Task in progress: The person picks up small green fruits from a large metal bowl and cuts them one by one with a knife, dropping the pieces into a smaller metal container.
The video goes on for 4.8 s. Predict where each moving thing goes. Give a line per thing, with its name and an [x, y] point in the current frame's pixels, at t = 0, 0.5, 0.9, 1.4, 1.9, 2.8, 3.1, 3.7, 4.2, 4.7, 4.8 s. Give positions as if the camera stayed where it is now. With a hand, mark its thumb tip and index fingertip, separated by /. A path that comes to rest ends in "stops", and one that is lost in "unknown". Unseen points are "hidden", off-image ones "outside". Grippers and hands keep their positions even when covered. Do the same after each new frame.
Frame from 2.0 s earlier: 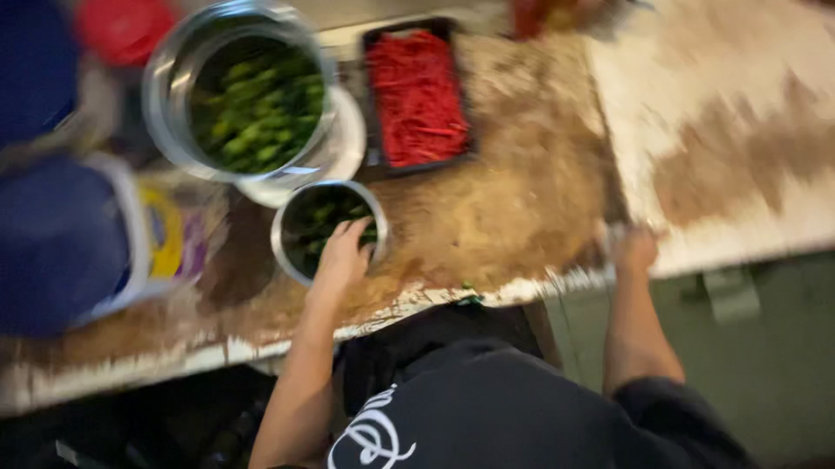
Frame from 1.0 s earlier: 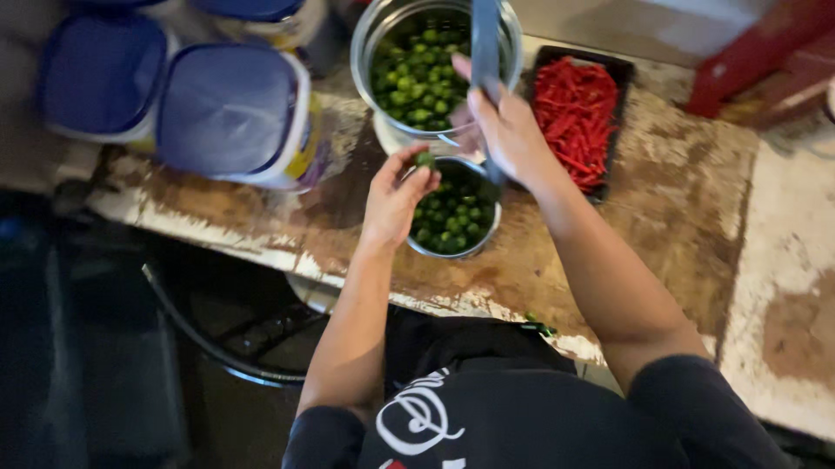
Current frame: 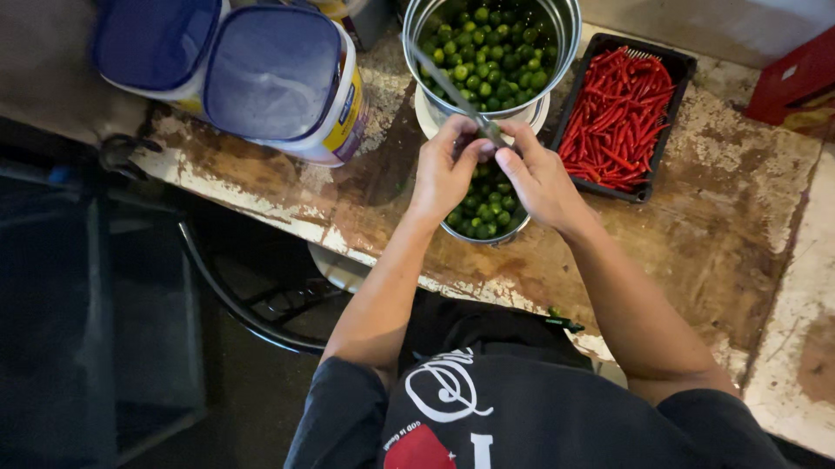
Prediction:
kitchen knife with black handle: [472, 112] [513, 104] [549, 131] [436, 159] [443, 155] [466, 111] [510, 111] [535, 147] [471, 173] [435, 174] [436, 177]
small green citrus fruit: hidden hidden hidden hidden [465, 164] [481, 145] hidden hidden hidden hidden hidden
left hand: [483, 143]/[481, 134] [482, 114]/[475, 82] [470, 218]/[478, 204] [463, 187]/[462, 160] [458, 171]/[462, 160] [473, 159]/[476, 139] [467, 122]/[445, 59] [476, 196]/[474, 178] [467, 191]/[466, 162] [455, 190]/[458, 177] [454, 187]/[458, 178]
right hand: [501, 154]/[494, 126] [519, 117]/[515, 107] [529, 150]/[511, 120] [482, 197]/[487, 161] [483, 195]/[482, 152] [492, 160]/[494, 139] [518, 141]/[513, 124] [553, 163]/[510, 179] [489, 202]/[486, 168] [477, 211]/[478, 169] [478, 214]/[477, 174]

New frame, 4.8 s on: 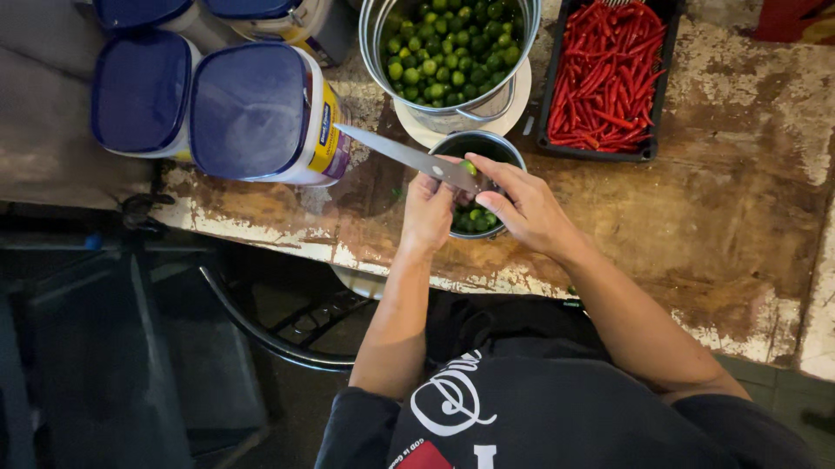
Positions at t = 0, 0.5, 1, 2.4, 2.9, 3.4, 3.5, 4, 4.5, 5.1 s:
kitchen knife with black handle: [433, 167] [520, 120] [512, 122] [495, 69] [506, 123] [471, 157] [464, 172] [454, 185] [454, 178] [462, 126]
small green citrus fruit: hidden hidden [492, 181] [445, 49] hidden hidden hidden hidden hidden hidden
small green citrus fruit: hidden hidden hidden hidden hidden hidden [491, 161] [494, 167] [492, 167] [503, 142]
left hand: [457, 171]/[460, 162] [480, 150]/[478, 134] [488, 194]/[501, 180] [450, 83]/[434, 45] [479, 176]/[481, 175] [493, 180]/[493, 150] [490, 179]/[486, 151] [488, 179]/[482, 165] [490, 179]/[483, 160] [495, 150]/[491, 138]
right hand: [482, 196]/[474, 155] [533, 145]/[526, 117] [532, 149]/[516, 132] [533, 95]/[510, 71] [554, 167]/[540, 135] [520, 191]/[509, 148] [511, 201]/[500, 154] [505, 212]/[500, 155] [506, 211]/[497, 153] [504, 168]/[502, 137]

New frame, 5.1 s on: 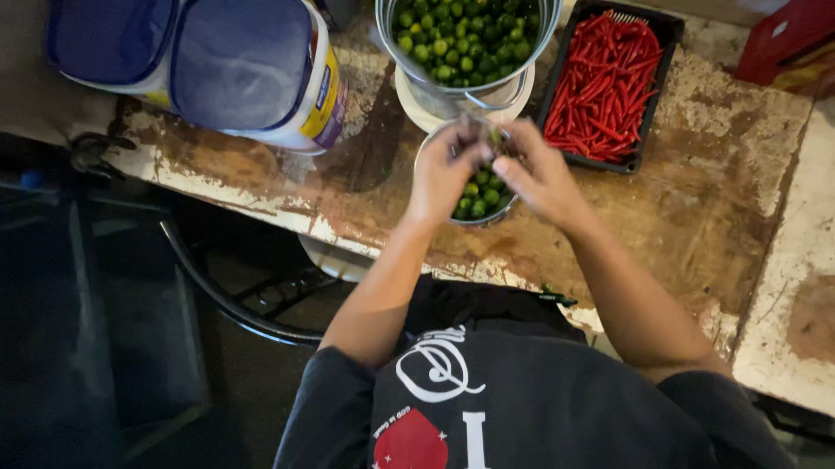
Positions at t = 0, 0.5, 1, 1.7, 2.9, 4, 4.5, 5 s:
kitchen knife with black handle: [459, 115] [487, 95] [512, 92] [454, 152] [491, 107] [585, 96] [541, 107] [528, 103]
left hand: [484, 145]/[482, 133] [457, 191]/[459, 190] [491, 147]/[493, 123] [483, 153]/[479, 136] [490, 143]/[488, 129] [462, 90]/[465, 92] [470, 213]/[492, 205] [493, 151]/[497, 123]
right hand: [494, 162]/[495, 132] [517, 153]/[521, 104] [534, 139]/[507, 121] [495, 187]/[496, 126] [510, 143]/[506, 134] [601, 108]/[546, 112] [561, 127]/[520, 135] [548, 142]/[520, 123]

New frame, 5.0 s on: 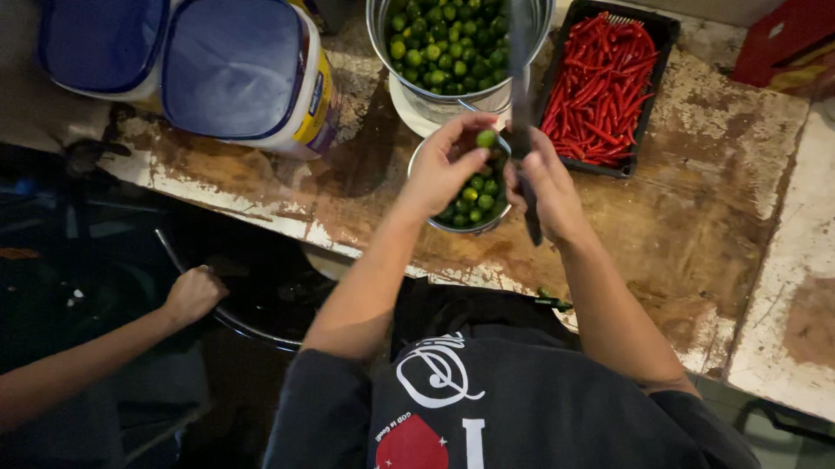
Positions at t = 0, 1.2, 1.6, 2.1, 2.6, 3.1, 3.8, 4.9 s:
kitchen knife with black handle: [521, 111] [496, 113] [510, 98] [489, 118] [497, 111] [442, 169] [457, 149] [490, 118]
small green citrus fruit: [485, 138] [498, 151] hidden hidden hidden hidden hidden hidden
small green citrus fruit: hidden hidden hidden hidden [471, 141] [474, 161] [489, 172] hidden
left hand: [487, 158]/[491, 130] [491, 163]/[492, 147] [485, 137]/[488, 127] [459, 160]/[459, 156] [475, 159]/[472, 127] [470, 172]/[462, 155] [483, 180]/[482, 165] [486, 172]/[487, 149]
right hand: [540, 151]/[513, 131] [513, 164]/[507, 153] [533, 143]/[525, 121] [515, 163]/[505, 138] [516, 159]/[499, 144] [486, 203]/[485, 148] [488, 182]/[486, 161] [520, 162]/[504, 139]

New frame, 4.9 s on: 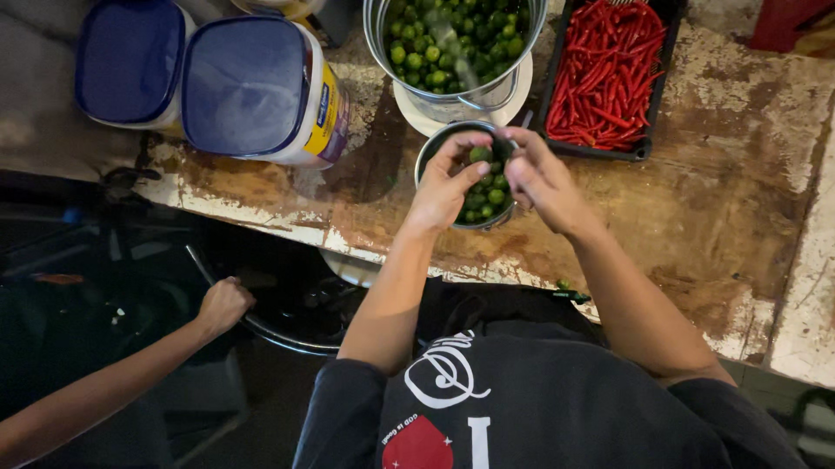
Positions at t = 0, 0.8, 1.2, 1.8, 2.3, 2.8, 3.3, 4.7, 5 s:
kitchen knife with black handle: [488, 115] [454, 159] [468, 108] [519, 102] [476, 114] [449, 157] [455, 142] [488, 111] [452, 162]
small green citrus fruit: [479, 155] [476, 156] [493, 144] hidden hidden hidden hidden hidden hidden
left hand: [490, 169]/[489, 146] [464, 163]/[469, 153] [492, 154]/[485, 139] [491, 176]/[488, 178] [472, 148]/[477, 133] [478, 165]/[471, 142] [470, 160]/[480, 145] [475, 154]/[481, 125] [479, 166]/[476, 132]
right hand: [520, 156]/[505, 135] [492, 193]/[484, 149] [496, 156]/[495, 134] [537, 148]/[540, 107] [512, 164]/[501, 134] [488, 187]/[491, 133] [493, 182]/[489, 146] [520, 161]/[497, 138] [491, 194]/[491, 147]

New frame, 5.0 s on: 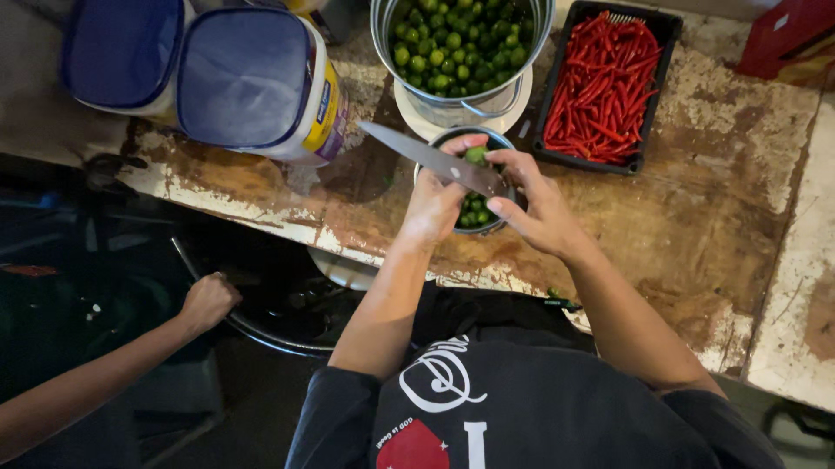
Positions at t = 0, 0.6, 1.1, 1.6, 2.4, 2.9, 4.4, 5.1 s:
kitchen knife with black handle: [454, 168] [449, 167] [494, 112] [522, 109] [537, 122] [465, 167] [512, 111] [461, 158]
small green citrus fruit: [476, 156] [475, 158] [501, 145] hidden hidden hidden hidden hidden
left hand: [480, 174]/[478, 140] [464, 176]/[472, 153] [500, 155]/[494, 132] [495, 184]/[497, 188] [484, 182]/[498, 155] [491, 178]/[488, 152] [473, 161]/[474, 161] [482, 167]/[480, 150]
right hand: [491, 202]/[494, 155] [491, 202]/[491, 146] [510, 157]/[509, 141] [540, 158]/[533, 132] [549, 154]/[520, 145] [505, 204]/[511, 149] [532, 165]/[533, 125] [500, 193]/[497, 146]

